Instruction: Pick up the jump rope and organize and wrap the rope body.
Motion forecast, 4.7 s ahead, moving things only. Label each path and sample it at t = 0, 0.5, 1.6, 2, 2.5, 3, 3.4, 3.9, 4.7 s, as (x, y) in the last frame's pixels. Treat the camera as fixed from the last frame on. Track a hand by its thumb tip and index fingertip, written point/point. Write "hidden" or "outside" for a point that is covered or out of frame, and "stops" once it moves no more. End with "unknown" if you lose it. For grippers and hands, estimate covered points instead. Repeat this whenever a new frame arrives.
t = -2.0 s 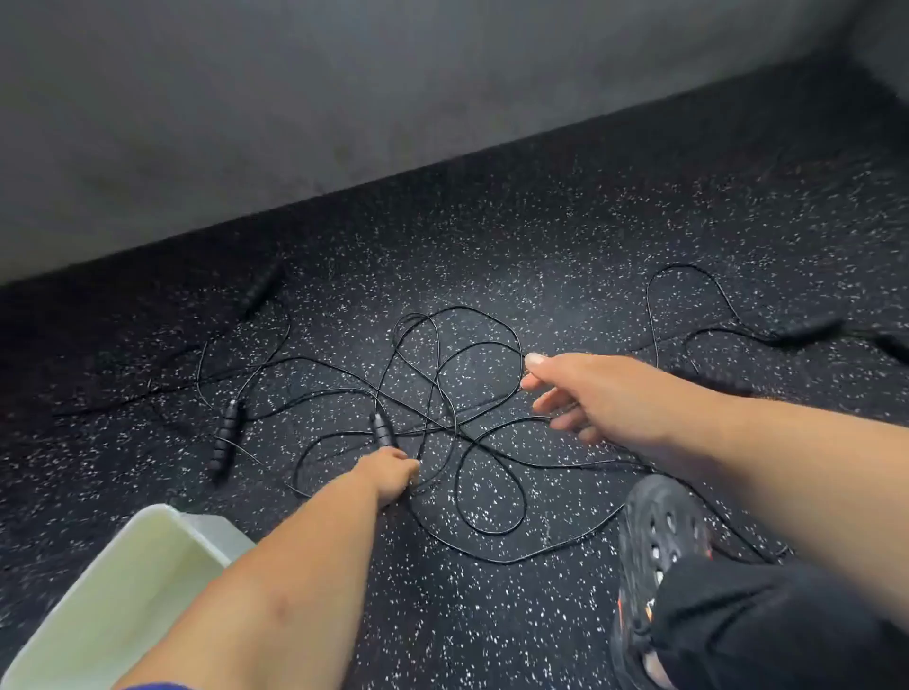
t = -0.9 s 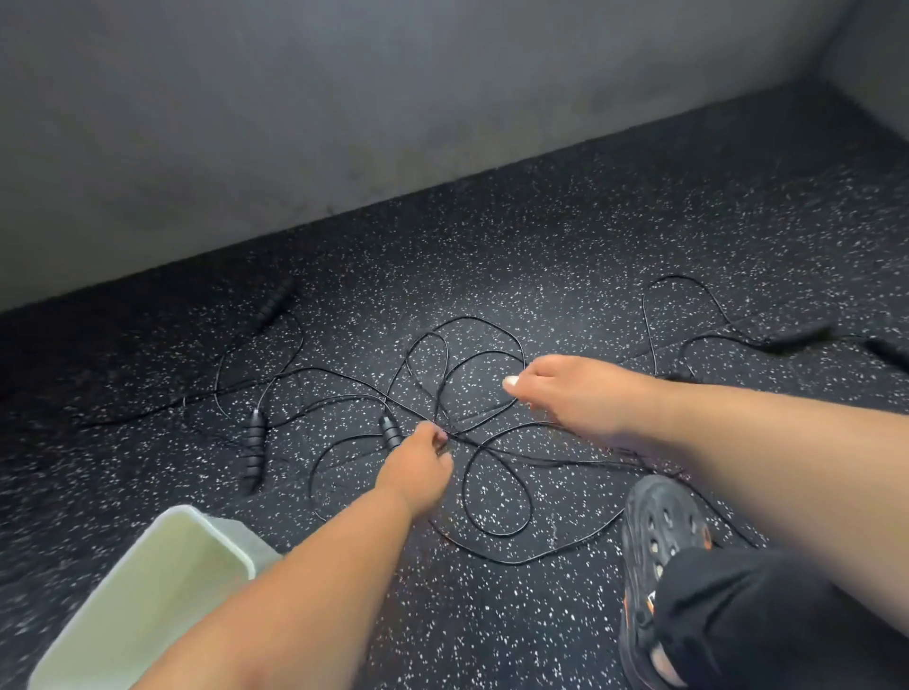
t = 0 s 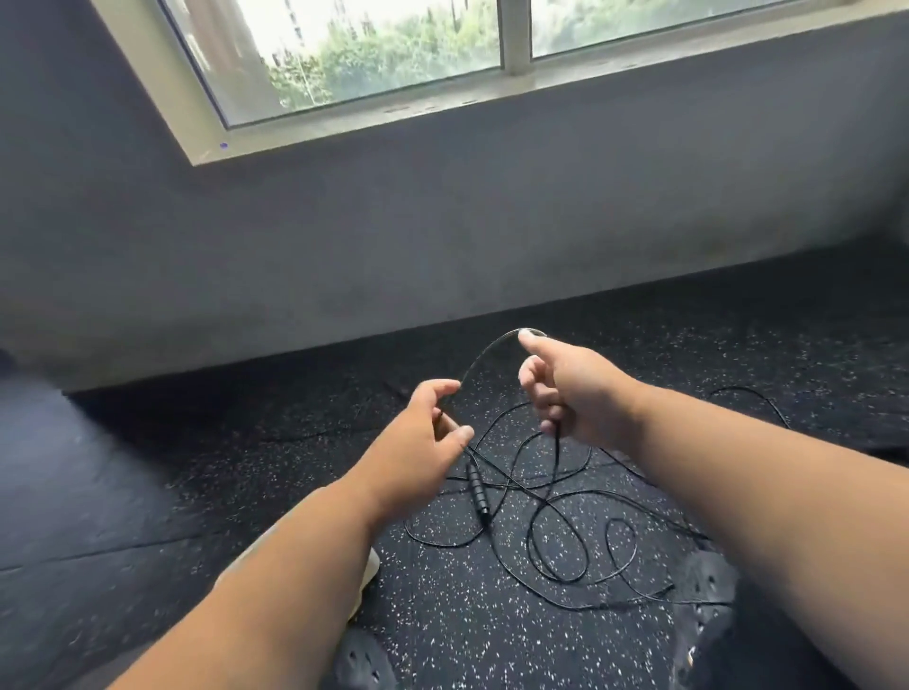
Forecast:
black jump rope with foam handles: (508, 349) (499, 419) (447, 446) (438, 424) (449, 393) (452, 404) (425, 413) (421, 406) (433, 400)
left hand: (469, 425)/(461, 382) (550, 455)/(555, 454) (446, 337)/(467, 378) (475, 349)/(488, 401) (397, 372)/(456, 383) (455, 406)/(489, 403) (413, 353)/(460, 402) (439, 399)/(395, 396) (458, 351)/(477, 389)
right hand: (520, 333)/(527, 384) (470, 296)/(472, 344) (425, 529)/(439, 479) unknown

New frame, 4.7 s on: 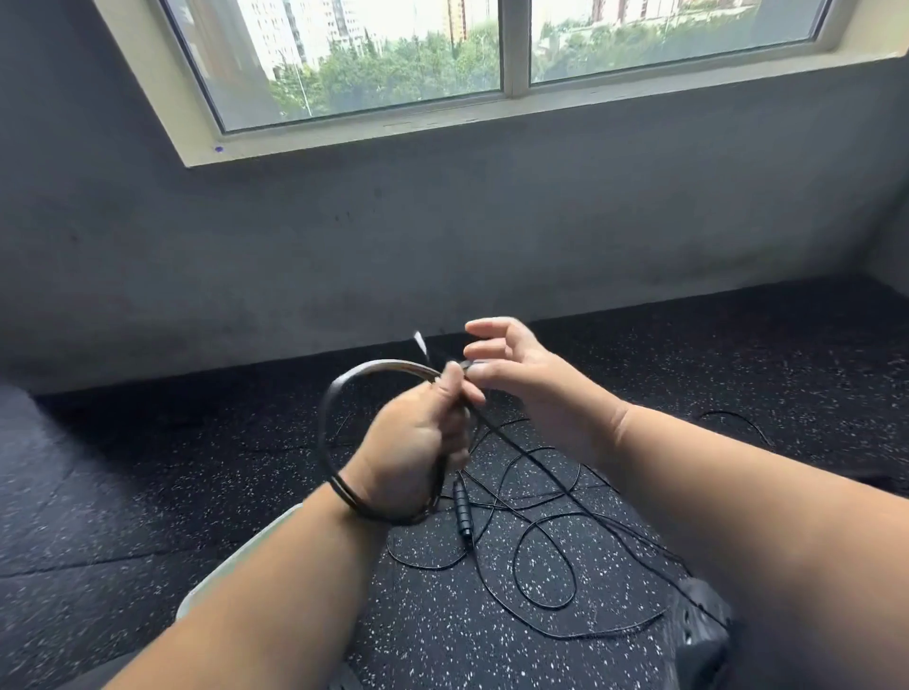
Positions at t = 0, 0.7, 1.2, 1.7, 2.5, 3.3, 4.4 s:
black jump rope with foam handles: (433, 413) (441, 418) (444, 482) (398, 468) (494, 487) (489, 490) (483, 520)
left hand: (460, 363)/(478, 403) (483, 432)/(473, 414) (505, 416)/(506, 467) (379, 331)/(395, 369) (359, 366)/(411, 419) (505, 490)/(529, 486) (497, 491)/(500, 477)
right hand: (470, 374)/(458, 340) (462, 369)/(496, 417) (459, 351)/(455, 363) (458, 456)/(426, 456) (470, 438)/(483, 491) (511, 372)/(504, 411) (525, 379)/(518, 411)

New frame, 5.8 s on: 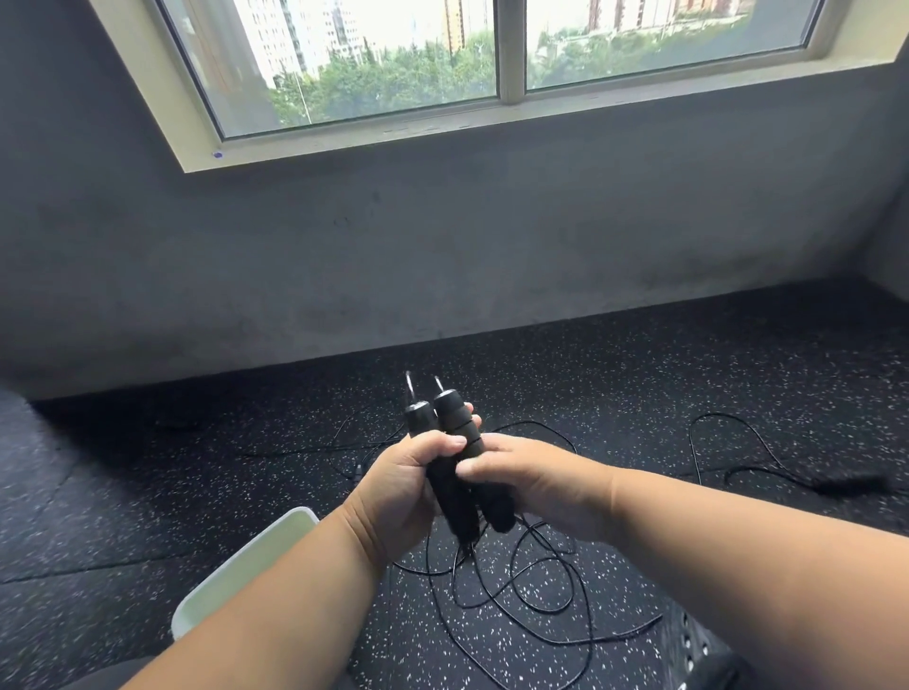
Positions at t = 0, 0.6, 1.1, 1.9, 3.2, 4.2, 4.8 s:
black jump rope with foam handles: (459, 469) (487, 457) (473, 503) (431, 395) (400, 437) (456, 504) (437, 493)
left hand: (462, 449)/(480, 427) (460, 471)/(418, 447) (482, 530)/(470, 516) (464, 419)/(462, 406) (378, 469)/(385, 444) (441, 565)/(447, 540) (425, 547)/(427, 528)
right hand: (455, 471)/(446, 473) (507, 483)/(515, 464) (491, 484)/(487, 491) (419, 506)/(426, 512) (446, 518)/(462, 530) (499, 453)/(484, 446) (546, 411)/(530, 419)

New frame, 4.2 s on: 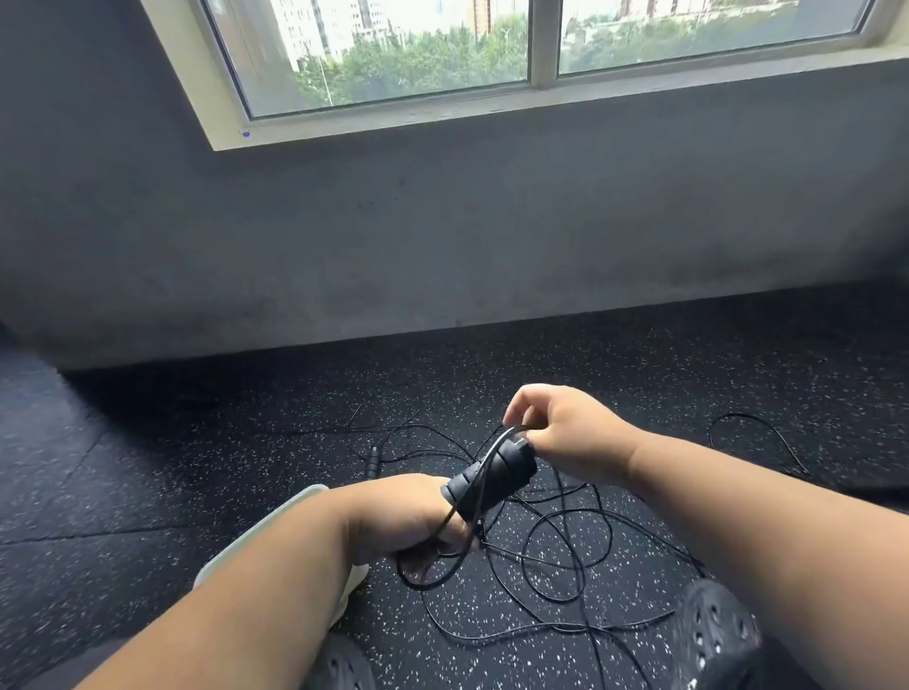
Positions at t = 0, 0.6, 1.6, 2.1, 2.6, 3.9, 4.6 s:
black jump rope with foam handles: (480, 487) (461, 474) (472, 439) (429, 407) (501, 518) (497, 478) (508, 506)
left hand: (463, 545)/(470, 521) (447, 527)/(449, 508) (486, 498)/(509, 482) (446, 460)/(432, 448) (467, 532)/(481, 502) (489, 523)/(513, 478) (513, 569)/(513, 562)
right hand: (524, 439)/(510, 430) (574, 398)/(559, 406) (491, 493)/(491, 506) (509, 489)/(500, 499) (528, 438)/(531, 451) (485, 434)/(507, 473) (495, 374)/(530, 410)

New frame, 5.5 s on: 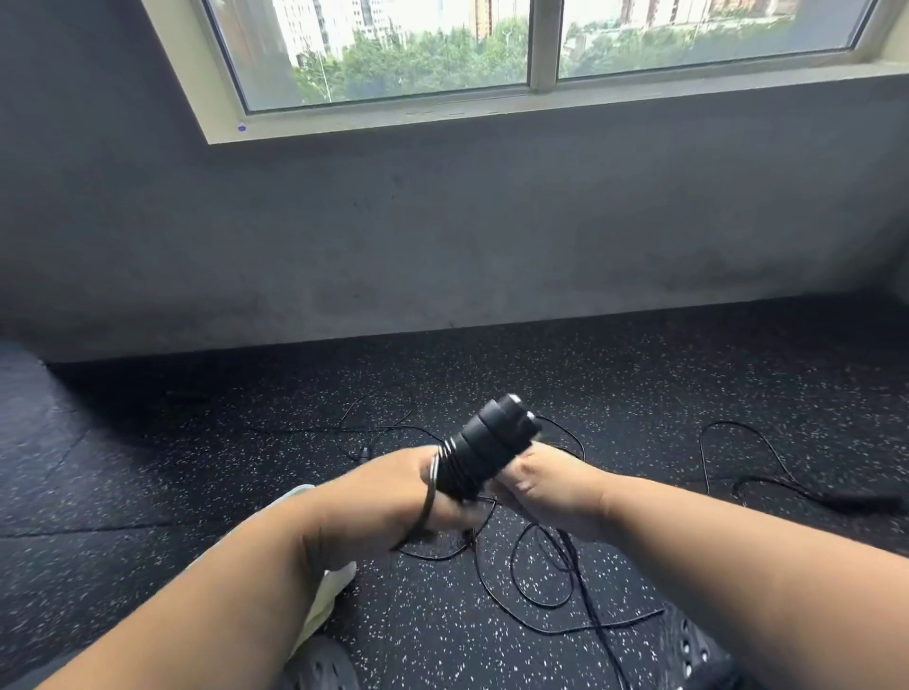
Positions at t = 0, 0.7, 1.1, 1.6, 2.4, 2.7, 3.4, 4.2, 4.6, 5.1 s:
black jump rope with foam handles: (469, 458) (485, 544) (498, 480) (497, 468) (460, 441) (437, 475) (451, 430) (518, 549) (488, 453) (448, 433)
left hand: (477, 526)/(480, 499) (452, 551)/(480, 515) (495, 514)/(521, 450) (508, 514)/(518, 444) (490, 474)/(476, 420) (435, 498)/(439, 456) (485, 472)/(471, 435) (516, 600)/(547, 522) (505, 512)/(496, 448) (473, 482)/(462, 439)
right hand: (481, 471)/(506, 498) (470, 497)/(510, 489) (494, 411)/(511, 443) (508, 390)/(527, 426) (484, 447)/(512, 487) (477, 522)/(505, 523) (487, 454)/(506, 488) (493, 507)/(523, 510) (503, 465)/(505, 475) (480, 474)/(480, 500)

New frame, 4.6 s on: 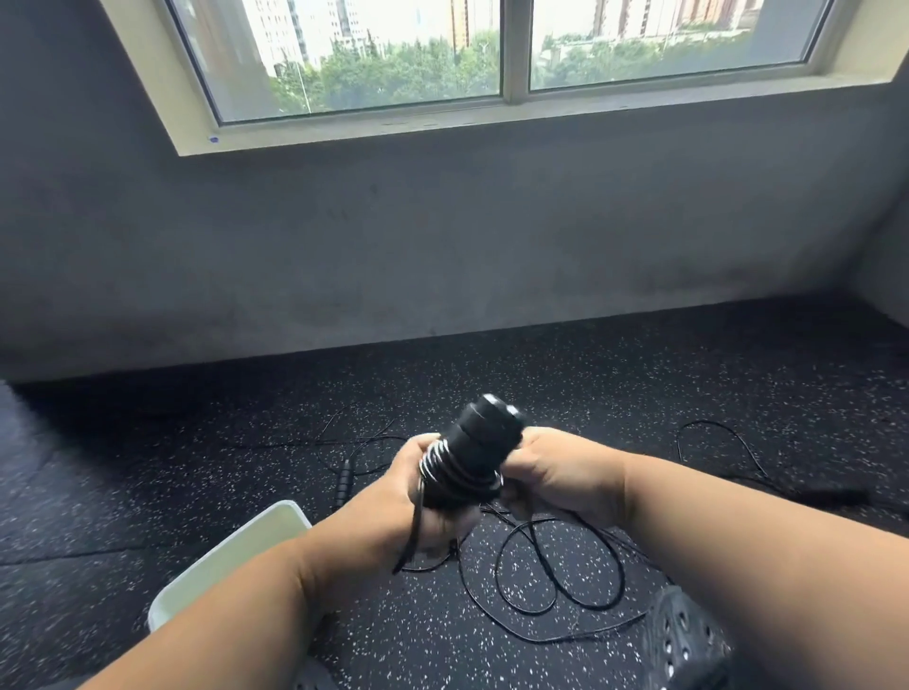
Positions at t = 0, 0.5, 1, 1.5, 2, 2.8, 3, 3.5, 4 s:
black jump rope with foam handles: (462, 462) (422, 443) (409, 435) (391, 425) (385, 424) (382, 433) (394, 434) (390, 426) (381, 428)
left hand: (477, 521)/(469, 456) (447, 492)/(437, 449) (443, 465)/(412, 423) (435, 431)/(398, 413) (431, 441)/(399, 422) (428, 427)/(400, 430) (458, 434)/(427, 434) (459, 447)/(427, 437) (451, 456)/(433, 440)
right hand: (476, 473)/(480, 483) (454, 484)/(454, 509) (438, 491)/(464, 507) (424, 512)/(433, 446) (417, 498)/(431, 504) (421, 498)/(423, 497) (444, 487)/(444, 482) (444, 478)/(445, 452) (440, 467)/(447, 468)

